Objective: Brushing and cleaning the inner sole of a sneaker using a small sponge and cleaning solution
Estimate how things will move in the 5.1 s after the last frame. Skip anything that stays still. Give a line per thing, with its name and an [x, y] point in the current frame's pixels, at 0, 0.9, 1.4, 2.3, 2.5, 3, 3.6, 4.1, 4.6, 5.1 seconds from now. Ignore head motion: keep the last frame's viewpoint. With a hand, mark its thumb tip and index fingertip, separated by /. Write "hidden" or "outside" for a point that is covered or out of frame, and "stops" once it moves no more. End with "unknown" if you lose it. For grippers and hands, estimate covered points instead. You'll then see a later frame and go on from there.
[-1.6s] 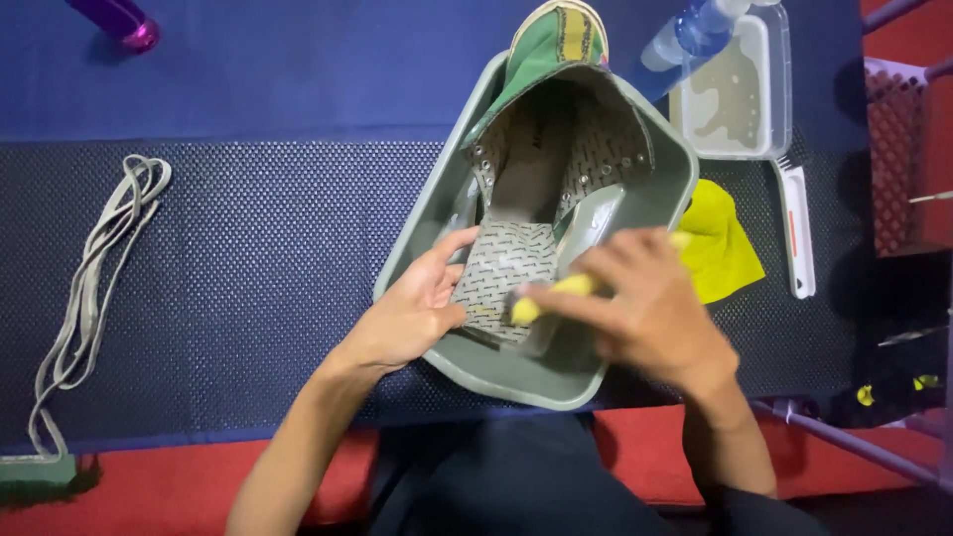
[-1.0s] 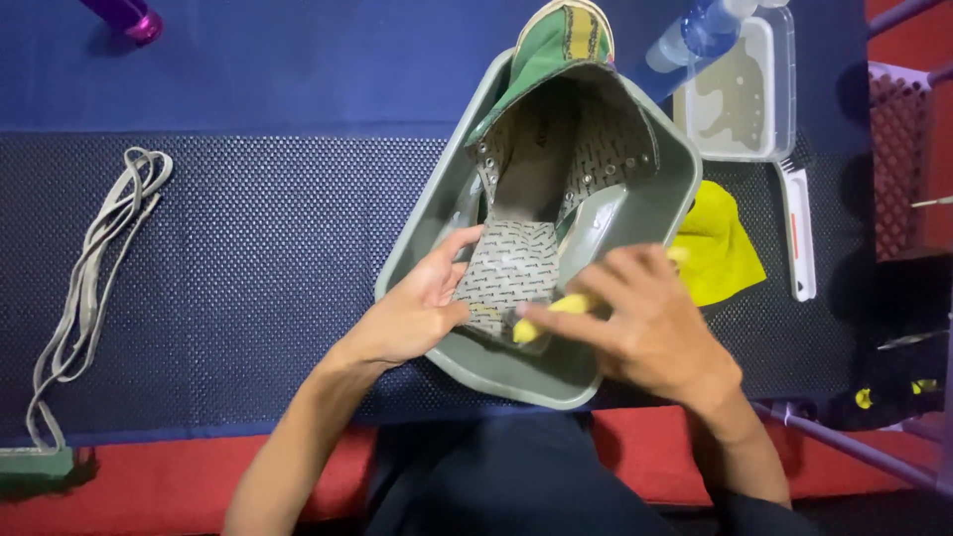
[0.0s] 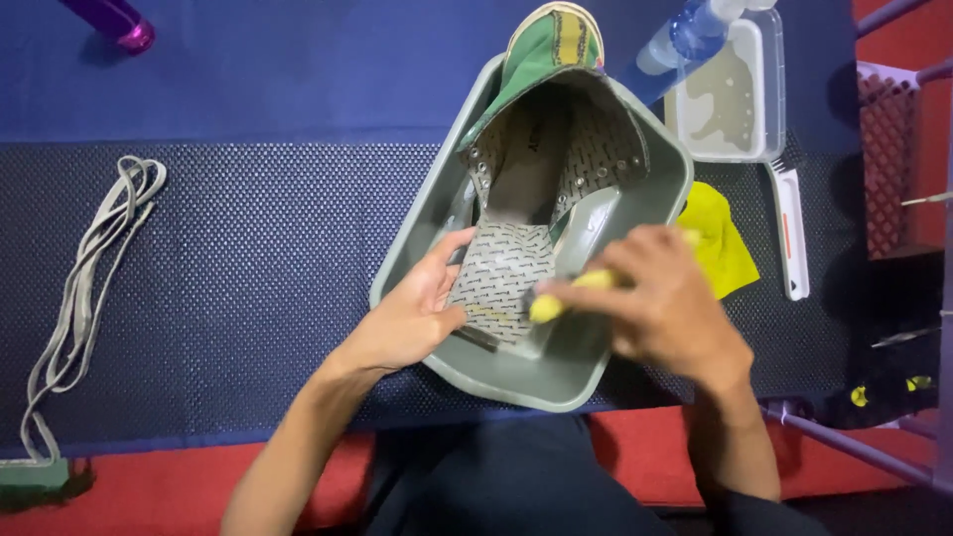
small yellow brush: [608, 277] [585, 250] [560, 245] [541, 255] [549, 245] [536, 263] [558, 244] [542, 268] [553, 267] [579, 252]
left hand: [461, 318]/[477, 232] [471, 299]/[467, 236] [479, 300]/[488, 233] [487, 305]/[492, 244] [491, 302]/[490, 240] [485, 307]/[487, 249] [485, 311]/[489, 247] [472, 308]/[480, 247] [464, 312]/[470, 244] [470, 308]/[470, 244]
right hand: [598, 300]/[544, 281] [558, 258]/[520, 245] [541, 256]/[503, 248] [518, 266]/[494, 260] [526, 251]/[497, 245] [513, 272]/[485, 265] [533, 248]/[503, 238] [521, 274]/[484, 269] [533, 273]/[499, 265] [550, 258]/[525, 245]

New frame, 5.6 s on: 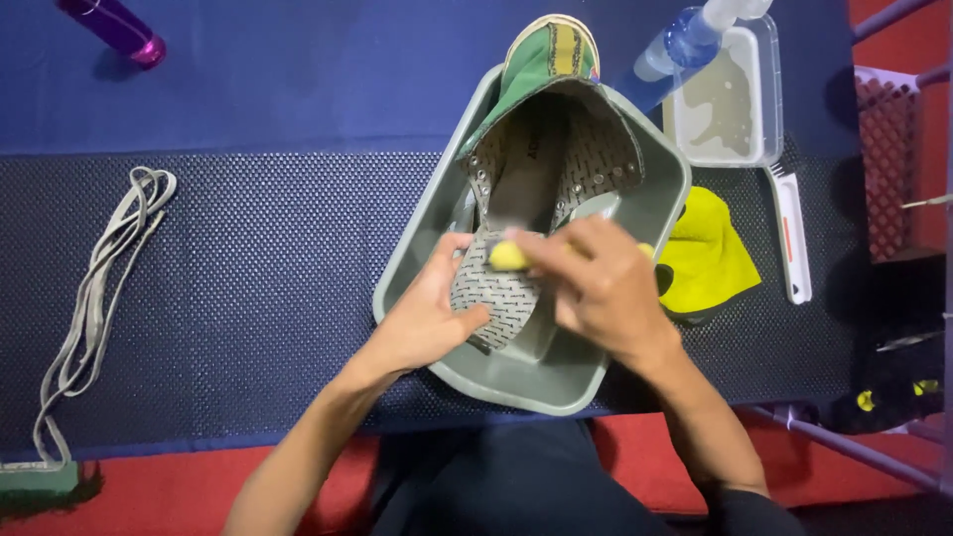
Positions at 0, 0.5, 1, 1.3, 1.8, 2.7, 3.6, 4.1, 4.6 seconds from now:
small yellow brush: [569, 253] [538, 273] [551, 251] [557, 233] [534, 238] [554, 230] [533, 257] [540, 270] [552, 272]
left hand: [476, 315]/[476, 249] [475, 317]/[480, 247] [472, 313]/[492, 246] [460, 309]/[489, 240] [449, 308]/[482, 247] [464, 314]/[485, 243] [467, 335]/[488, 246] [461, 325]/[487, 237] [446, 326]/[481, 246]
right hand: [544, 257]/[513, 240] [511, 278]/[481, 268] [534, 257]/[493, 250] [540, 236]/[489, 239] [506, 247]/[467, 248] [519, 242]/[483, 237] [506, 273]/[475, 277] [515, 282]/[475, 285] [517, 291]/[487, 288]

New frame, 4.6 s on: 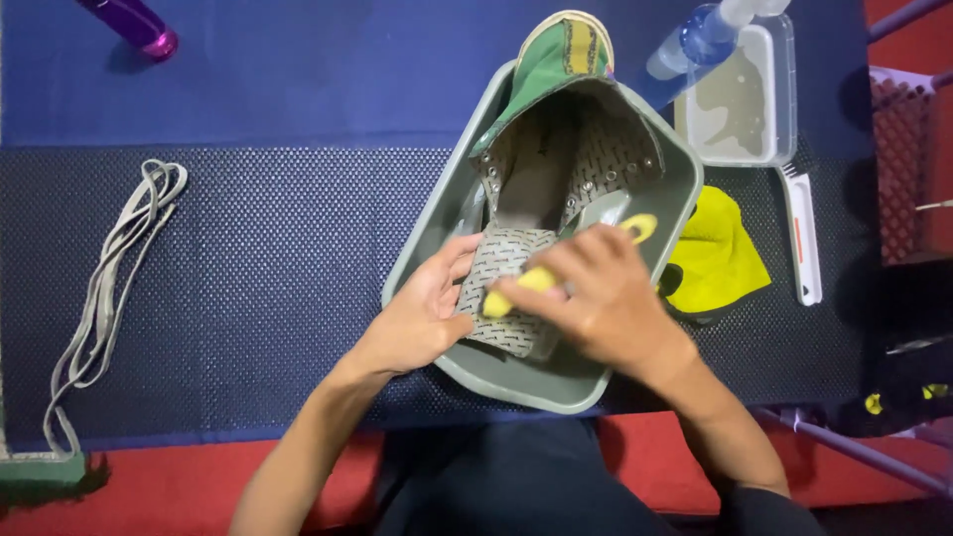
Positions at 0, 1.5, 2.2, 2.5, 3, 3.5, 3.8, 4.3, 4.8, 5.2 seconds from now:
small yellow brush: [563, 270] [614, 293] [596, 275] [619, 249] [620, 250] [596, 267] [608, 247] [593, 247] [574, 265] [569, 262]
left hand: [454, 323]/[491, 242] [520, 276]/[514, 274] [517, 273]/[529, 263] [514, 274]/[527, 262] [511, 280]/[526, 266] [515, 276]/[532, 264] [513, 284]/[528, 266] [513, 292]/[531, 269] [510, 298]/[532, 276] [500, 297]/[525, 278]
right hand: [528, 288]/[497, 285] [606, 301]/[562, 314] [588, 286]/[557, 300] [610, 263]/[592, 272] [614, 260]/[586, 272] [591, 279]/[566, 290] [596, 255]/[582, 271] [579, 251]/[568, 269] [556, 272]/[552, 289] [553, 268]/[550, 282]

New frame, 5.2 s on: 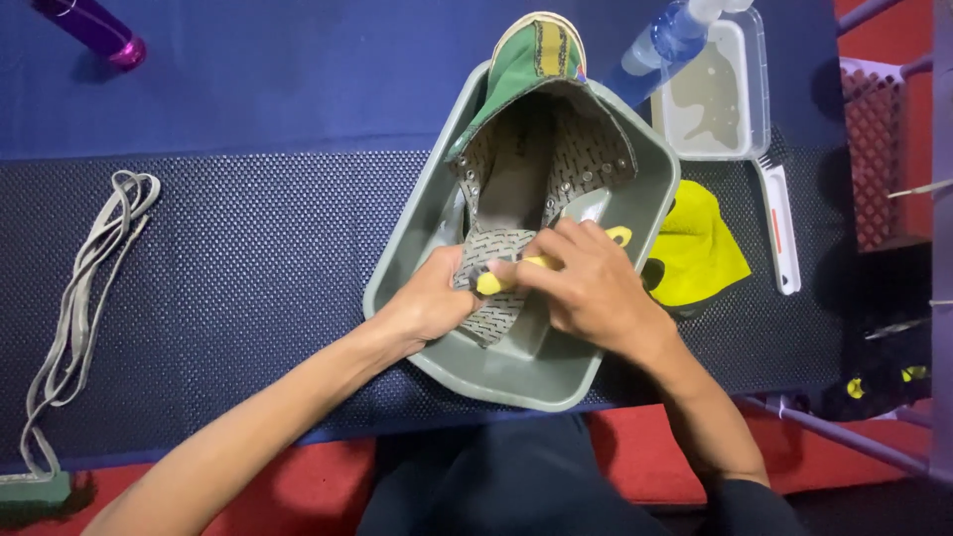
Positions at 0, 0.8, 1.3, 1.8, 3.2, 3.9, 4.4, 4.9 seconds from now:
small yellow brush: [549, 262] [568, 257] [574, 266] [598, 259] [595, 280] [590, 296] [589, 295] [590, 281]
left hand: [483, 299]/[507, 280] [489, 302]/[502, 276] [497, 293]/[510, 270] [497, 297]/[514, 270] [499, 294]/[513, 263] stops
right hand: [534, 269]/[531, 283] [557, 264]/[546, 281] [560, 277]/[551, 291] [578, 271]/[560, 278] [583, 291]/[557, 303] [575, 310]/[555, 315] [580, 308]/[545, 313] [572, 290]/[543, 293]

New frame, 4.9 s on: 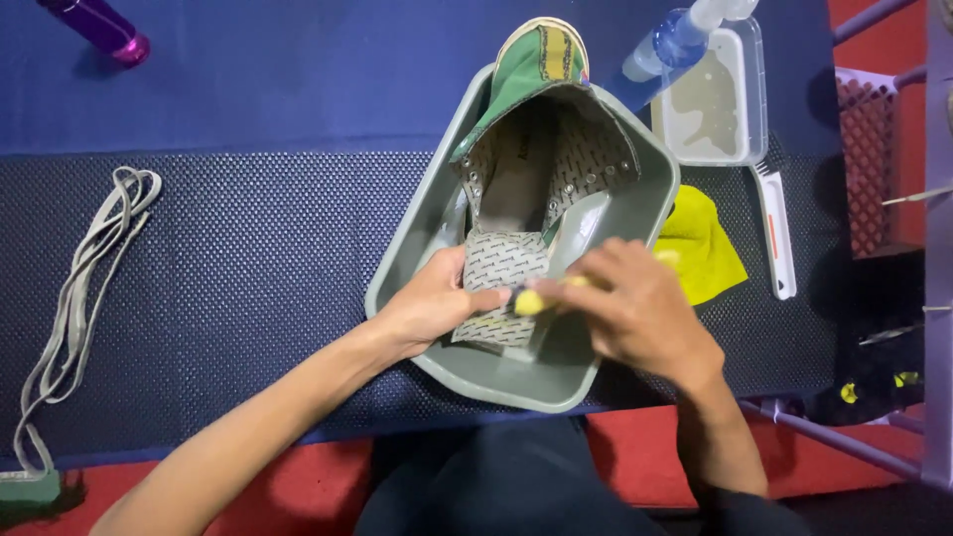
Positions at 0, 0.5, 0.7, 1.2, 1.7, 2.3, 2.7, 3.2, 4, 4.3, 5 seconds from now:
small yellow brush: [591, 281] [582, 279] [579, 281] [559, 287] [532, 293] [550, 252] [545, 244] [543, 238] [545, 239] [542, 244] [540, 257]
left hand: [506, 294]/[515, 268] [511, 233]/[502, 248] [494, 242]/[482, 250] [501, 242]/[483, 251] [489, 214]/[508, 249] [472, 196]/[468, 222] [457, 191]/[465, 210] [454, 183]/[519, 233] [440, 198]/[507, 242] [450, 198]/[505, 237] [446, 205]/[490, 242]
right hand: [573, 290]/[544, 293] [566, 292]/[537, 290] [563, 292]/[534, 290] [554, 296]/[520, 299] [516, 298]/[492, 307] [516, 270]/[496, 269] [521, 248]/[507, 260] [523, 241]/[490, 246] [516, 242]/[506, 256] [527, 239]/[493, 240] [512, 259]/[483, 255]

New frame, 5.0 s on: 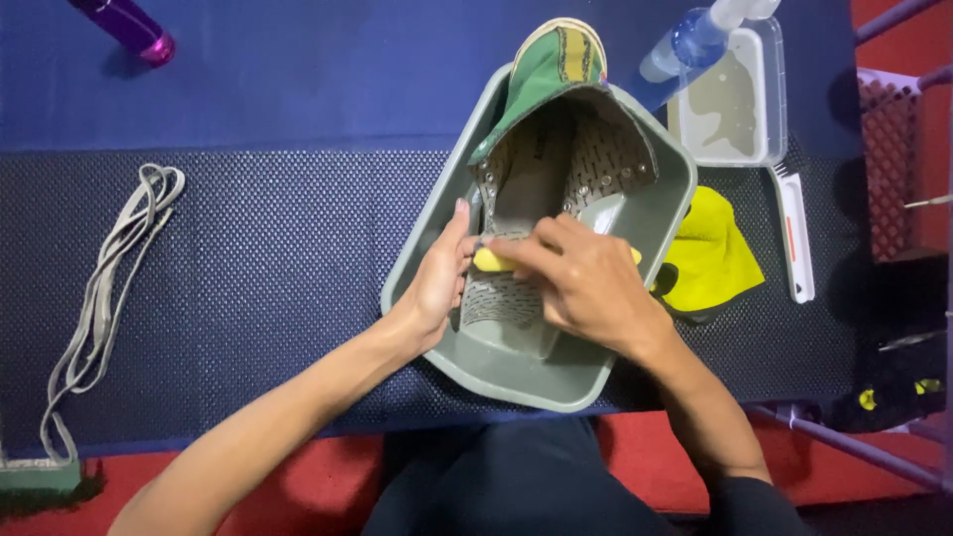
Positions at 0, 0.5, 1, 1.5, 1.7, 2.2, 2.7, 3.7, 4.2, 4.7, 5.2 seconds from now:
small yellow brush: [554, 258] [706, 213] [772, 102] [877, 76] [806, 111] [590, 228] [575, 228] [547, 261] [557, 238] [560, 235] [555, 252]
left hand: [462, 204]/[504, 242] [485, 214]/[488, 218] [508, 278]/[478, 231] [498, 295]/[494, 234] [493, 295]/[497, 235] [450, 199]/[519, 236] [453, 194]/[513, 237] [470, 198]/[478, 228] [458, 191]/[502, 240] [464, 196]/[501, 237] [462, 198]/[492, 242]
right hand: [526, 259]/[498, 254] [695, 226]/[691, 189] [749, 100]/[764, 81] [882, 57]/[884, 25] [797, 104]/[801, 73] [569, 240]/[526, 224] [548, 236]/[530, 242] [515, 271]/[500, 274] [526, 243]/[507, 247] [539, 247]/[506, 242] [536, 254]/[503, 259]

